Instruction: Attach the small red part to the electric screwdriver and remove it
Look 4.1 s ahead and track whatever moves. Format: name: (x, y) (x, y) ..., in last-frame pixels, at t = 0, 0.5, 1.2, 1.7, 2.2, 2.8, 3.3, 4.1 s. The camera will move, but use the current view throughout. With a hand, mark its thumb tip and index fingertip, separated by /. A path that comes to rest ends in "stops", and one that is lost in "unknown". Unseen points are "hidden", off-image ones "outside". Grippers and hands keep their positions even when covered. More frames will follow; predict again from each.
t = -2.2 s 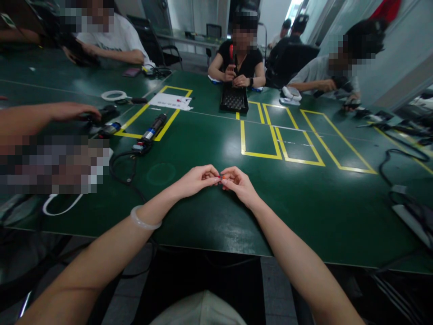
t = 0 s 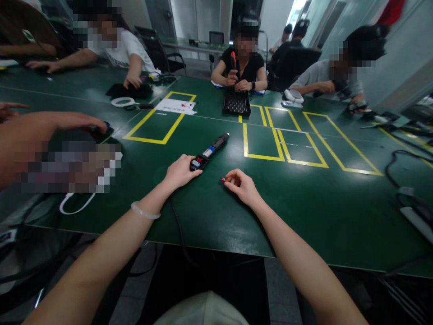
black corded electric screwdriver: (209, 152) (233, 168) (234, 167) (216, 160) (163, 142) (158, 138) stops
small red part: (223, 181) (225, 179) (224, 178) (199, 170) (155, 155) (148, 149) (207, 155) (227, 178)
left hand: (201, 170)/(196, 159) (219, 185)/(218, 172) (224, 182)/(217, 171) (200, 173)/(196, 161) (159, 156)/(144, 152) (151, 151)/(145, 148) (205, 153)/(209, 148) (227, 181)/(225, 179)

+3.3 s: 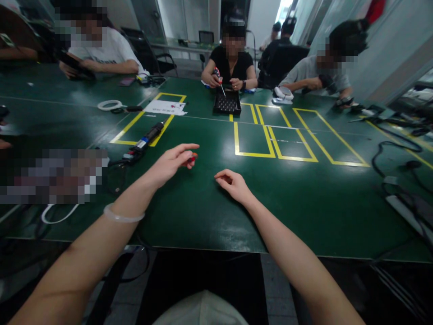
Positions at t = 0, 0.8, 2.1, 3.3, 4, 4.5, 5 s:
black corded electric screwdriver: (144, 142) (144, 142) (144, 142) (195, 150) (223, 165) (226, 165) (216, 161)
small red part: (194, 156) (215, 178) (216, 175) (216, 173) (217, 178) (217, 177) (202, 172)
left hand: (191, 154)/(196, 149) (216, 181)/(215, 179) (147, 153)/(130, 142) (192, 170)/(185, 161) (211, 184)/(210, 172) (218, 180)/(212, 172) (203, 176)/(199, 165)

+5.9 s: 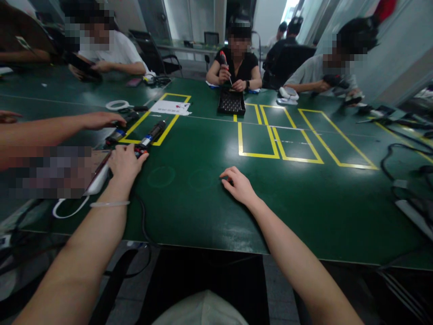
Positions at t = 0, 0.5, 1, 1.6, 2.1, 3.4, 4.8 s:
black corded electric screwdriver: (151, 138) (149, 138) (149, 139) (149, 139) (149, 139) hidden (224, 166)
small red part: (145, 152) (142, 148) (197, 156) (217, 178) stops
left hand: (148, 153)/(134, 147) (145, 152)/(139, 147) (195, 155)/(200, 148) (217, 179)/(215, 179) (216, 181)/(215, 177) unknown

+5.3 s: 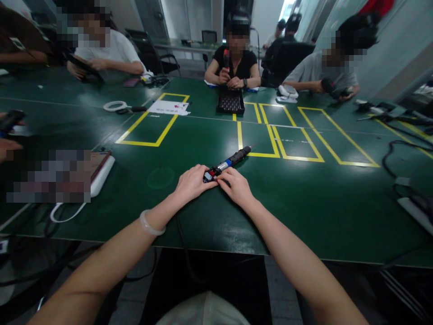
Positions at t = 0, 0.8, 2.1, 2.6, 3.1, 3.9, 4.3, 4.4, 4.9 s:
black corded electric screwdriver: (226, 164) (185, 149) (150, 140) stops
small red part: (216, 178) (173, 162) (141, 148) (209, 168) (218, 177) stops
left hand: (217, 182)/(208, 172) (175, 164)/(167, 158) (145, 152)/(140, 147) (209, 164)/(213, 157) (217, 174)/(216, 178) (218, 180)/(218, 178) (196, 159)/(195, 156) (175, 149)/(170, 145) (152, 157)/(135, 156)

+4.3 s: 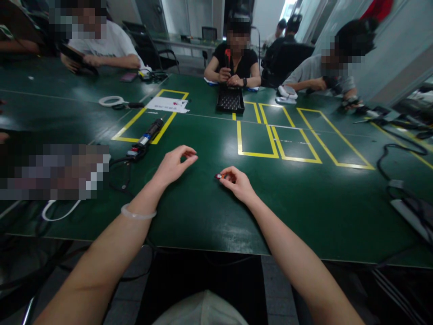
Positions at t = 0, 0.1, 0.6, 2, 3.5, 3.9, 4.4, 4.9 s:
black corded electric screwdriver: (147, 138) (147, 138) (147, 138) (225, 165) (221, 161) (193, 152) (149, 138) (146, 137)
small red part: (219, 176) (219, 177) (218, 178) (219, 179) (207, 173) (180, 165) (143, 153) (138, 149)
left hand: (196, 158)/(194, 155) (174, 148)/(169, 143) (150, 155)/(133, 153) (214, 185)/(213, 171) (207, 176)/(204, 164) (181, 167)/(177, 157) (147, 155)/(133, 153) (143, 152)/(136, 148)

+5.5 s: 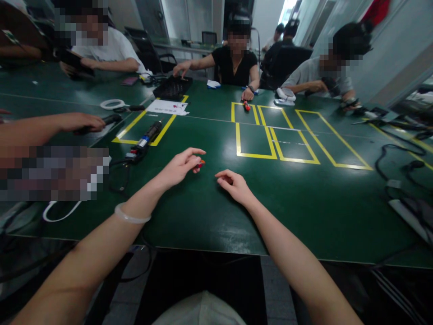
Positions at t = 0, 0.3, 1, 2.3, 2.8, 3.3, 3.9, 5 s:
black corded electric screwdriver: (145, 142) (145, 142) (145, 142) (144, 140) (161, 144) (205, 157) (220, 166) (215, 161)
small red part: (200, 165) (214, 179) (216, 178) (215, 179) (214, 179) (214, 179) (216, 180) (201, 172)
left hand: (199, 158)/(203, 155) (216, 173)/(218, 167) (216, 182)/(216, 177) (147, 157)/(130, 156) (165, 162)/(151, 156) (204, 178)/(195, 166) (212, 186)/(208, 173) (201, 175)/(197, 165)

